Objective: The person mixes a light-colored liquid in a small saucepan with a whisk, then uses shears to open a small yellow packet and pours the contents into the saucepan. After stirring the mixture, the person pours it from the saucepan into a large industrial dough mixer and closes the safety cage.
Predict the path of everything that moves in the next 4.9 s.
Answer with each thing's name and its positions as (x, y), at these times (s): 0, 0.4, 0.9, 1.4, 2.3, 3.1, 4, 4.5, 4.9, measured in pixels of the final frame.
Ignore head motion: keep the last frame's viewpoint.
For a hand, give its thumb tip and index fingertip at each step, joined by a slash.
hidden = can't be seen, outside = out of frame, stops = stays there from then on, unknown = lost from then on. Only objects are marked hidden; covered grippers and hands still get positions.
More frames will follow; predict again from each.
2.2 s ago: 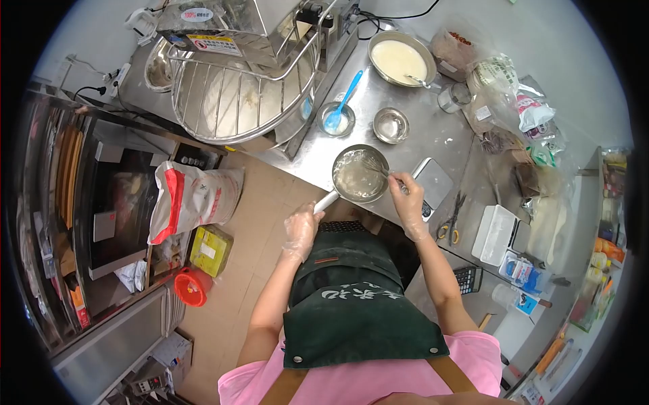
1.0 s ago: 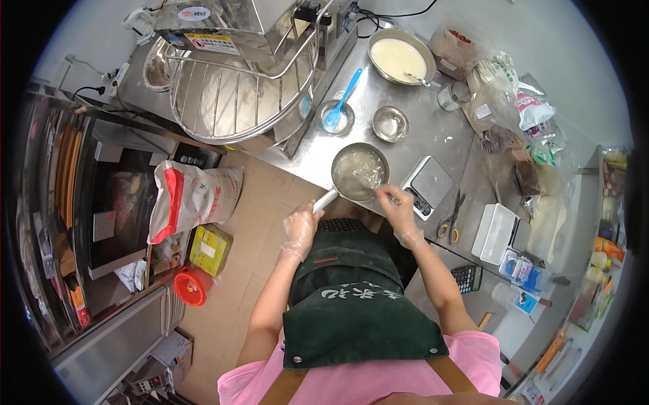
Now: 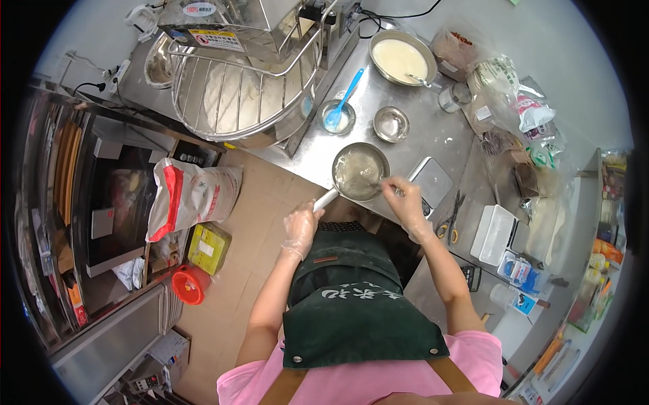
metal whisk: (379, 184) (385, 183) (373, 180) (356, 193) (376, 190) (383, 176) (375, 188) (384, 177) (374, 192)
right hand: (385, 186)/(385, 183) (391, 189)/(389, 188) (369, 192)/(375, 192) (362, 202)/(367, 200) (383, 195)/(381, 197) (388, 187)/(388, 186) (374, 197)/(377, 197) (391, 186)/(389, 184) (383, 195)/(382, 194)

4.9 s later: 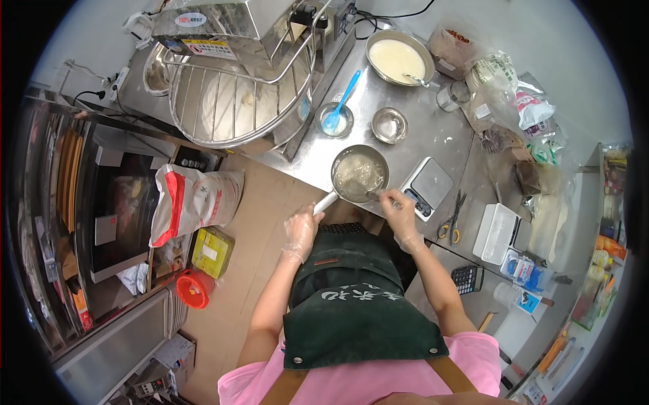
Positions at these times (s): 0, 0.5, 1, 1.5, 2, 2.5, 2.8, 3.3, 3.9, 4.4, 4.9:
metal whisk: (372, 194) (362, 197) (374, 178) (363, 189) (376, 193) (375, 197) (378, 189) (377, 183) (359, 191) (384, 178) (386, 187)
right hand: (381, 197)/(381, 196) (368, 203)/(369, 200) (364, 192)/(370, 192) (363, 198)/(364, 193) (384, 195)/(382, 196) (386, 197)/(387, 196) (385, 194)/(385, 192) (384, 187)/(382, 188) (363, 201)/(368, 200) (388, 185)/(389, 180) (392, 189)/(392, 189)

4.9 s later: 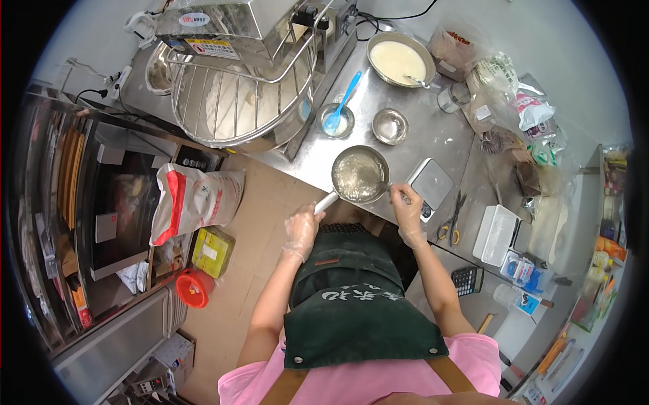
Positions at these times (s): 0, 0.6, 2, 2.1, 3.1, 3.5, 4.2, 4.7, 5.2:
metal whisk: (385, 187) (373, 166) stops
sheet of yellow packets: hidden hidden (224, 139) (224, 139) (246, 136) (242, 136) (217, 139) (227, 151) (231, 150)
left hand: (321, 215)/(314, 206) (314, 189)/(309, 176) (294, 310)/(295, 311) (297, 313)/(298, 314) (265, 264)/(265, 263) (261, 253)/(261, 251) (234, 176)/(227, 172) (240, 146)/(242, 144) (234, 142)/(236, 141)
right hand: (392, 189)/(391, 189) (402, 161)/(401, 157) (263, 123)/(267, 120) (260, 121)/(264, 118) (264, 91)/(267, 92) (257, 90)/(259, 91) (235, 112)/(237, 113) (230, 136)/(227, 130) (219, 140)/(220, 139)

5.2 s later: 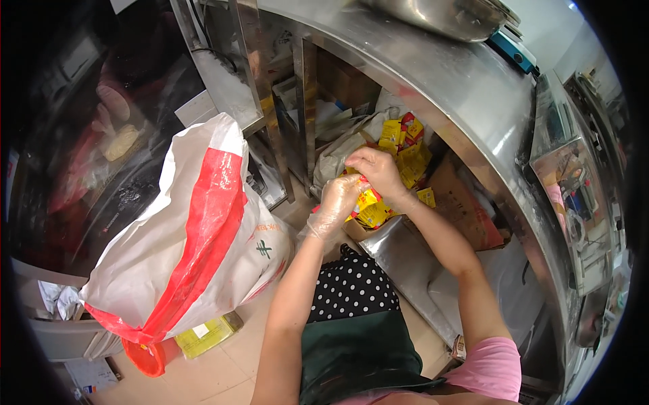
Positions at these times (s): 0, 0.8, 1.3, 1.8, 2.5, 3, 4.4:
small yellow and red packet: hidden (344, 198) (390, 321) hidden hidden outside (381, 386)
small yellow and red packet: hidden (346, 191) (412, 291) hidden hidden (387, 399) (388, 362)
short strip of yellow and red packets: hidden (343, 233) (369, 359) hidden (335, 291) (335, 291) hidden
left hand: (364, 186)/(366, 186) (333, 187)/(331, 174) (387, 317)/(380, 309) unknown
right hand: (350, 166)/(348, 164) (359, 157)/(362, 159) (432, 284)/(436, 237) unknown

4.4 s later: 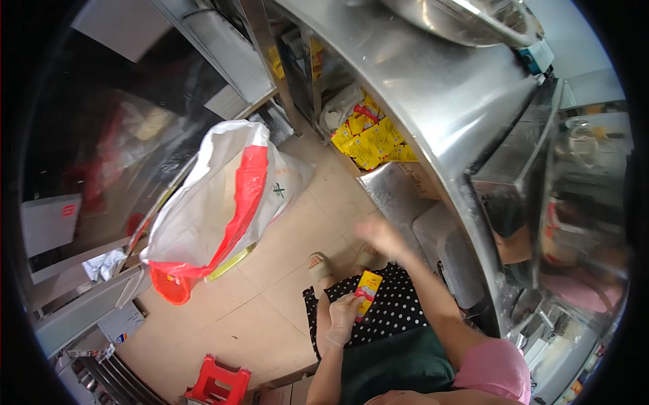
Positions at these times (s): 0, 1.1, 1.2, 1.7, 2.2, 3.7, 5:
small yellow and red packet: (362, 303) (496, 365) (509, 363) (531, 358) (536, 360) (525, 331) (559, 315)
small yellow and red packet: (369, 283) (506, 387) (507, 386) (533, 358) (536, 361) (525, 332) (559, 314)
left hand: (362, 298)/(361, 299) (504, 361)/(502, 356) (517, 358)/(514, 351) (539, 352)/(531, 347) (538, 351)/(536, 346) (531, 334)/(529, 322) (563, 320)/(555, 312)
right hand: (362, 232)/(360, 227) (507, 386)/(505, 381) (509, 385)/(512, 377) (542, 354)/(539, 350) (546, 358)/(550, 357) unknown

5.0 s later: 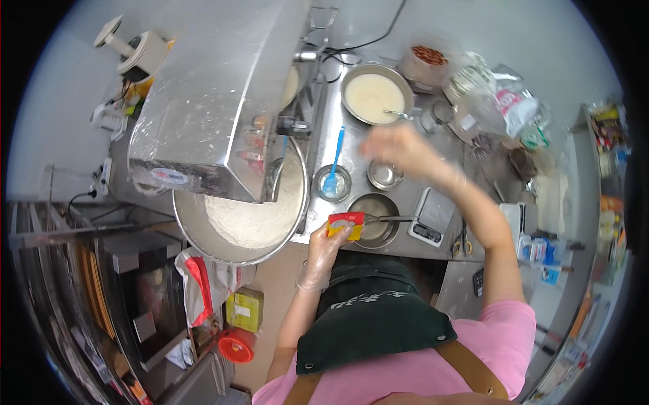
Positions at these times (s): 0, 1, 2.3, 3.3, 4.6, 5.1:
yellow-handled shears: (462, 239) (456, 231) (427, 261) (411, 249) (473, 233) (473, 233)
small yellow and red packet: (346, 226) (390, 243) (391, 254) (384, 251) (403, 264) (382, 241)
small yellow and red packet: (348, 225) (392, 243) (393, 254) (386, 251) (406, 261) (385, 238)
left hand: (349, 227)/(351, 224) (396, 244)/(394, 239) (396, 256)/(397, 249) (390, 249)/(390, 245) (399, 255)/(411, 251) (389, 244)/(387, 234)
right hand: (365, 150)/(361, 143) (449, 243)/(461, 235) (425, 287)/(426, 259) (413, 270)/(416, 248) (416, 251)/(410, 250) (391, 237)/(387, 234)

